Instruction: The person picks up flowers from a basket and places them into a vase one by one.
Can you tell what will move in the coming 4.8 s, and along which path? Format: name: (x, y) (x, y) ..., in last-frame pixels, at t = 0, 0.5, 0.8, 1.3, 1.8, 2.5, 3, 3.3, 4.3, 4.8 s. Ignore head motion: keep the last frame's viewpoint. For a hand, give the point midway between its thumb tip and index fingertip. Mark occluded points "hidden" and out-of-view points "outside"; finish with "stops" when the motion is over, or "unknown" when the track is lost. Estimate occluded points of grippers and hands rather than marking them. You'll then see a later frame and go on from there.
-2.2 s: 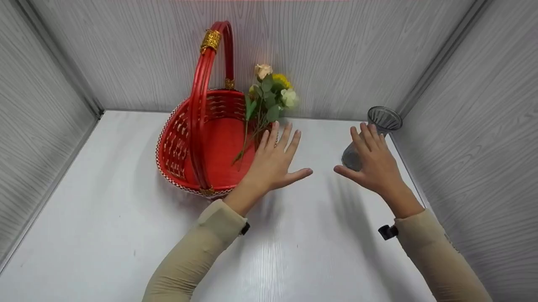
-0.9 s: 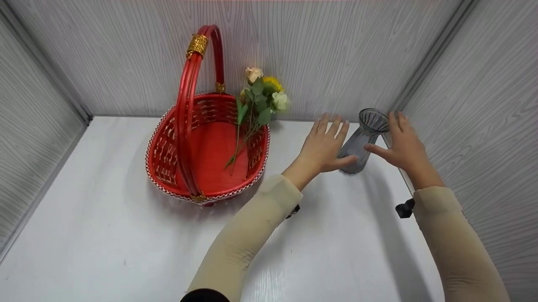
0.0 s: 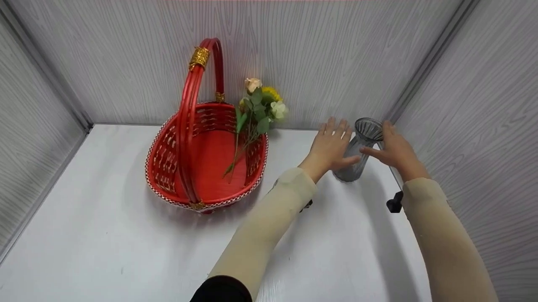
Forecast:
gray glass vase: (358, 149) (358, 149) (357, 153) (354, 155) (346, 159) (334, 162) (325, 163) (319, 163) (300, 162) (299, 161)
right hand: (369, 131) (369, 133) (366, 133) (363, 134) (357, 137) (344, 140) (336, 140) unknown

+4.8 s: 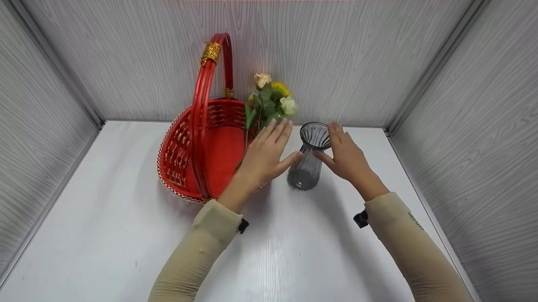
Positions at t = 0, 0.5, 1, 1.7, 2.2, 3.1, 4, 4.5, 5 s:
left hand: (293, 134) (253, 153) (187, 143) (169, 147) (176, 152) (182, 154) stops

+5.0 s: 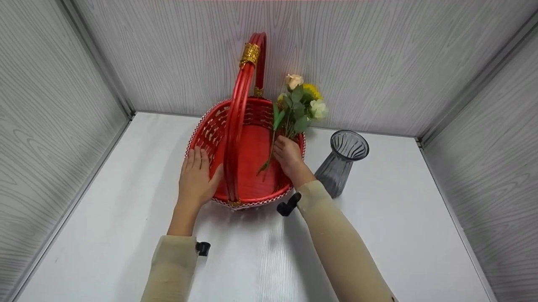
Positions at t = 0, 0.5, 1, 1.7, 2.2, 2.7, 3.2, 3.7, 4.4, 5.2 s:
pale yellow tulip: (275, 130) (272, 132) (272, 131) (273, 131) (272, 132) (272, 131) (271, 131) (269, 127) (264, 134) (269, 128)
right hand: (276, 133) (271, 136) (265, 139) (264, 137) (264, 136) (264, 136) (265, 137) (264, 137) (260, 141) (261, 136)

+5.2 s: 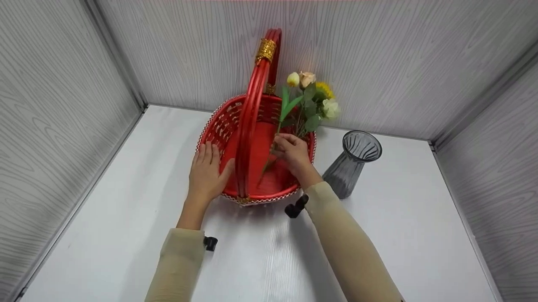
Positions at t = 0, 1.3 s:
pale yellow tulip: (280, 125) (309, 112)
right hand: (271, 133) (300, 122)

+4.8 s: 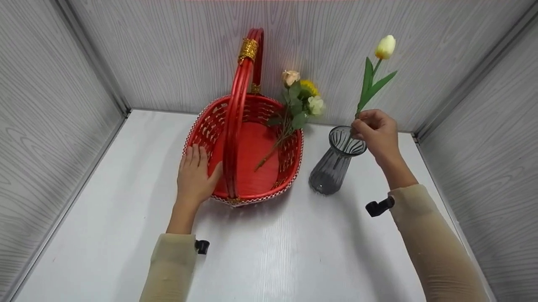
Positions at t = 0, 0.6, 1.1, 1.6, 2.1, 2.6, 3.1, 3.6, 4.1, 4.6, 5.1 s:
pale yellow tulip: (360, 109) (350, 119) (346, 128) (341, 143) stops
right hand: (351, 117) (347, 127) (344, 134) (344, 133) (325, 127) (293, 135) (278, 138) (279, 135) (279, 127) stops

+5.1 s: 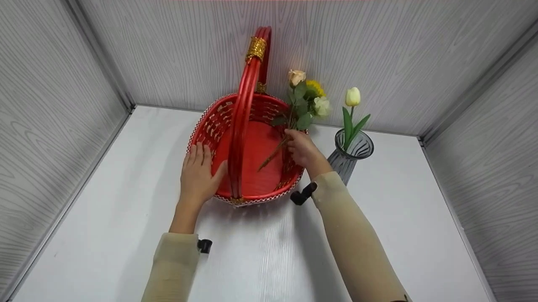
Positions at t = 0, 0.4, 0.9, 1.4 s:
peach rose: (291, 116) (291, 115) (279, 117) (278, 119)
right hand: (285, 127) (282, 127) (280, 127) (276, 133)

